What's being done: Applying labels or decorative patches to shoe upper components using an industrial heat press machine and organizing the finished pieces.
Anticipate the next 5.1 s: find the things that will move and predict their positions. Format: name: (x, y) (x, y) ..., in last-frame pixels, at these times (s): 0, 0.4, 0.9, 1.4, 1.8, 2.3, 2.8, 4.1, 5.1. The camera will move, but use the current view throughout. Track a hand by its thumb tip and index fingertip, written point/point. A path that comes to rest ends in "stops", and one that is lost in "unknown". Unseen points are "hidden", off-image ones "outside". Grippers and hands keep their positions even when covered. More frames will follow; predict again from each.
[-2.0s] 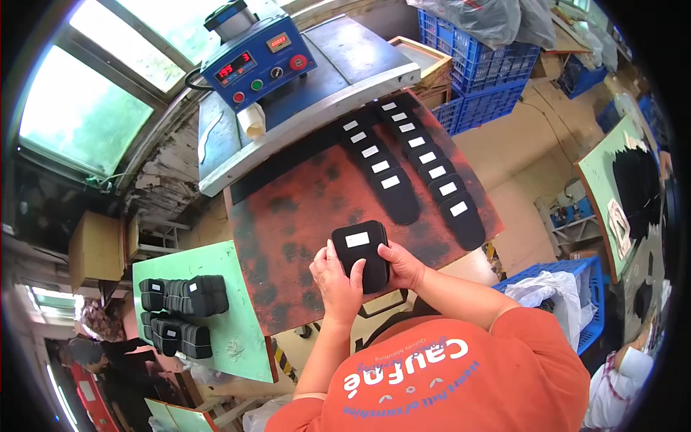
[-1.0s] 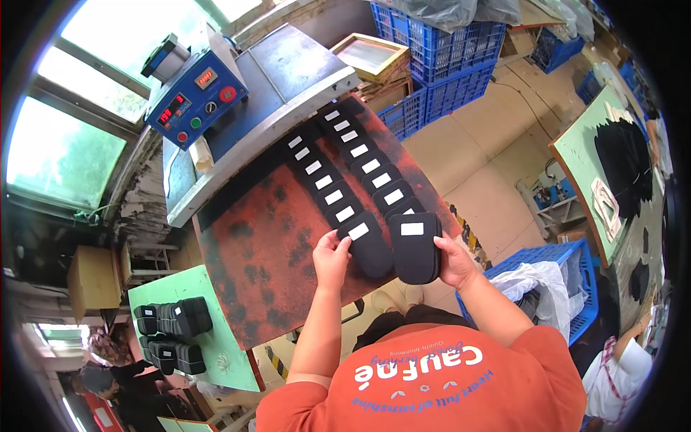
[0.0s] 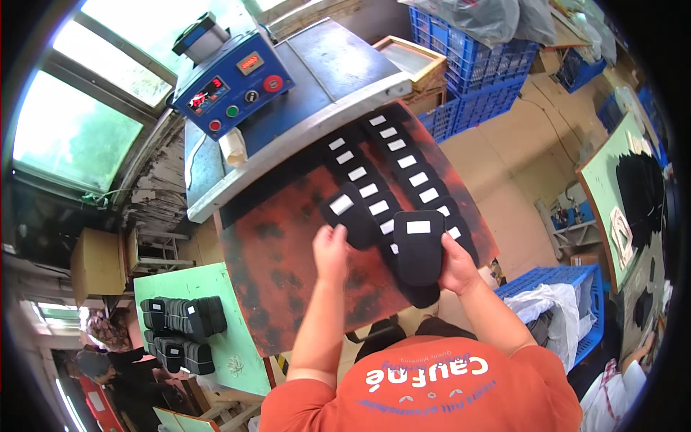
stack of black labeled shoe tongues: (419, 247) (366, 231) (354, 228) (360, 234) (372, 237) (376, 253) (383, 263) hidden hidden
stack of black labeled shoe tongues: (204, 316) (204, 316) (204, 316) (204, 316) (204, 316) (204, 316) (204, 316) (196, 312) (258, 287)
black shoe tongue with white label: (350, 216) (303, 177) (293, 170) stops
left hand: (341, 228)/(344, 235) (310, 192)/(303, 190) (312, 202)/(304, 194) (326, 214)/(322, 209) (315, 220)/(305, 213) (343, 245)/(337, 235) (356, 262)/(351, 251) (207, 314)/(186, 315) (249, 298)/(241, 292)
right hand: (440, 236)/(425, 225) (376, 225)/(378, 211) (363, 217)/(365, 205) (373, 218)/(372, 208) (385, 219)/(383, 210) (389, 233)/(382, 225) (398, 243)/(390, 236) (330, 299)/(326, 286) (255, 291)/(259, 270)

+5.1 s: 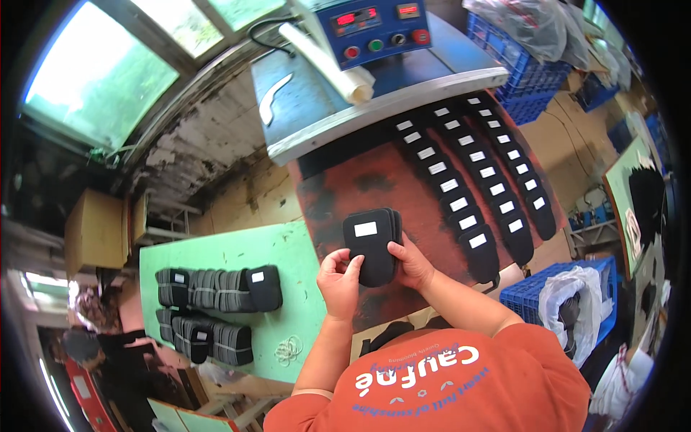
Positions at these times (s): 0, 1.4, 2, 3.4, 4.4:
stack of black labeled shoe tongues: (373, 246) (440, 212) (436, 217) (461, 233) (462, 251)
left hand: (358, 260)/(349, 252) (384, 172)/(377, 165) (407, 205)/(403, 197) (385, 210)/(378, 205) (419, 237)/(406, 227)
right hand: (388, 246)/(376, 227) (453, 205)/(449, 194) (447, 207)/(443, 197) (482, 218)/(463, 213) (476, 227)/(466, 220)

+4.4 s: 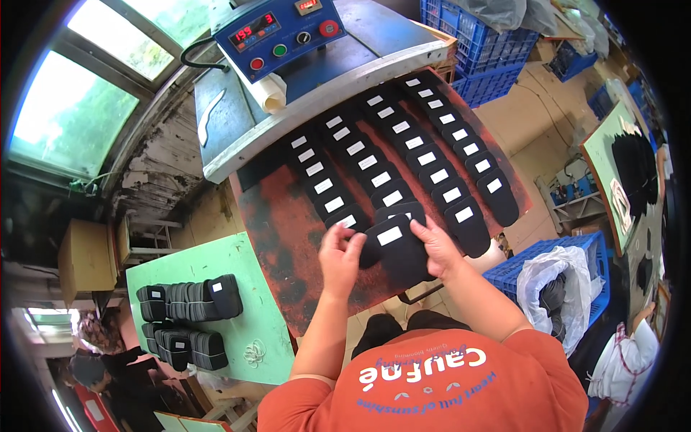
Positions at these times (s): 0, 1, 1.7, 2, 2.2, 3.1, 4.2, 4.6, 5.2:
stack of black labeled shoe tongues: (399, 247) (392, 256) (320, 221) (314, 205) (313, 213) (315, 228) hidden hidden hidden
stack of black labeled shoe tongues: (225, 297) (225, 297) (225, 297) (225, 297) (225, 297) (225, 297) (227, 295) (289, 293) (356, 272)
left hand: (353, 237)/(340, 227) (361, 268)/(355, 259) (275, 193)/(268, 188) (260, 189)/(250, 182) (276, 196)/(265, 186) (282, 225)/(275, 216) (239, 293)/(236, 292) (307, 290)/(281, 276) (291, 255)/(289, 258)
right hand: (414, 220)/(406, 212) (409, 225)/(403, 215) (334, 195)/(331, 190) (334, 181)/(316, 182) (328, 188)/(322, 185) (323, 206)/(316, 201) (316, 298)/(311, 292) (320, 280)/(310, 265) (384, 257)/(371, 238)

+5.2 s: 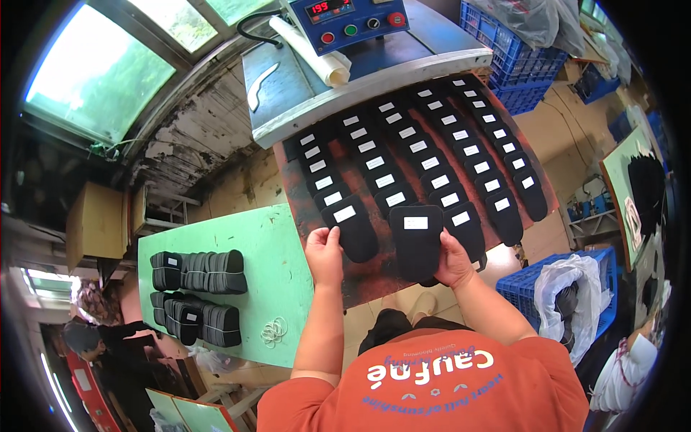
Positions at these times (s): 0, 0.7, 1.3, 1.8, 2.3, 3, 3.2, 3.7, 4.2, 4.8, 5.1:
stack of black labeled shoe tongues: (417, 242) (411, 244) (415, 267) (284, 293) (303, 341) stops
bundle of black shoe tongues: (227, 272) (227, 272) (227, 272) (227, 272) (236, 300) (249, 313) (244, 320) (399, 292) (403, 314) (329, 307) (298, 336)
red sliding press tray: (416, 186) (416, 186) (416, 186) (416, 176) (424, 174) (416, 156) (411, 152) hidden hidden hidden hidden
black shoe tongue with white label: (352, 229) (342, 216) (342, 216) (342, 216) hidden hidden hidden hidden hidden hidden hidden
black shoe tongue with white label: hidden (352, 249) (347, 235) (347, 235) (347, 235) hidden hidden hidden hidden hidden hidden
left hand: (336, 229)/(333, 232) (334, 239)/(326, 229) (362, 266)/(348, 251) (277, 291)/(272, 287) (246, 297)/(220, 300) (264, 318)/(228, 308) (264, 323)/(223, 321) (382, 303)/(411, 293) (388, 308)/(402, 291) (367, 334)/(362, 334) (306, 354)/(302, 351)
right hand: (436, 236)/(421, 219) (425, 232)/(415, 223) (423, 256)/(417, 245) (469, 266)/(463, 267) (463, 242)/(457, 241) (429, 169)/(426, 171) (425, 166)/(422, 166) (373, 226)/(352, 258) (385, 252)/(372, 267) (342, 259)/(339, 251) (317, 286)/(318, 268)

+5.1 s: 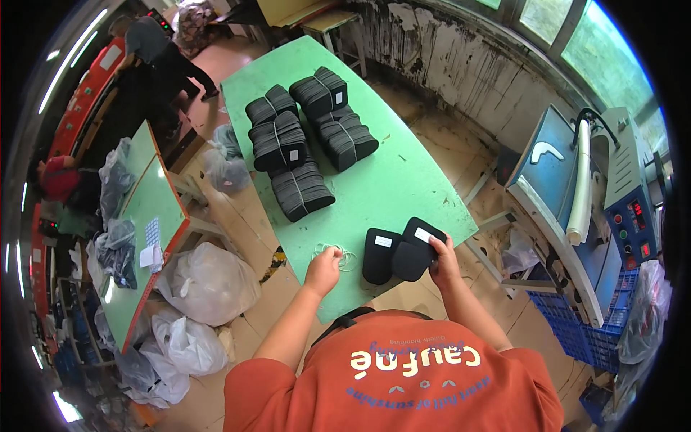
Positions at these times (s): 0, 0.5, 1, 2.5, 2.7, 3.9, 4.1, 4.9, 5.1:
bundle of black shoe tongues: (416, 249) (410, 219) stops
bundle of black shoe tongues: (280, 144) (280, 144) (302, 145) (427, 229) (437, 227) stops
thick stack of black labeled shoe tongues: hidden hidden hidden hidden hidden (515, 331) (507, 339) (478, 335) (492, 320)
left hand: (338, 259)/(339, 254) (313, 204)/(310, 188) (302, 169)/(288, 120) (351, 265)/(357, 261) (360, 271)/(369, 266) (542, 300)/(547, 288) (538, 309)/(538, 296) (539, 230)/(531, 217) (533, 244)/(526, 239)
right hand: (431, 238)/(437, 230) (436, 235)/(445, 232) (434, 256)/(449, 236) (424, 207)/(424, 210) (524, 267)/(512, 260) (504, 361)/(502, 351) (491, 367)/(489, 361) (470, 345)/(487, 340) (483, 329)/(498, 322)

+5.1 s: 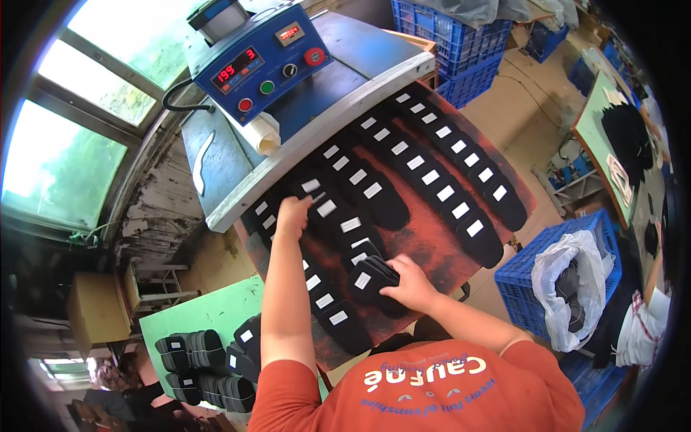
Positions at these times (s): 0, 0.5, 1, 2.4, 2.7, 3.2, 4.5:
thick stack of black labeled shoe tongues: (375, 281) (354, 251) (388, 276) (352, 295) (350, 295) (365, 297) (563, 321)
left hand: (309, 198)/(302, 207) (310, 231)/(317, 233) (310, 266)/(312, 269) (313, 269)/(333, 257) (305, 284)/(323, 264) (357, 314)/(342, 258) (519, 289)/(525, 284)
right hand: (381, 297)/(383, 269) (367, 264)/(363, 224) (408, 279)/(392, 257) (376, 322)/(353, 272) (378, 311)/(344, 268) (383, 312)/(352, 271) (570, 329)/(565, 283)

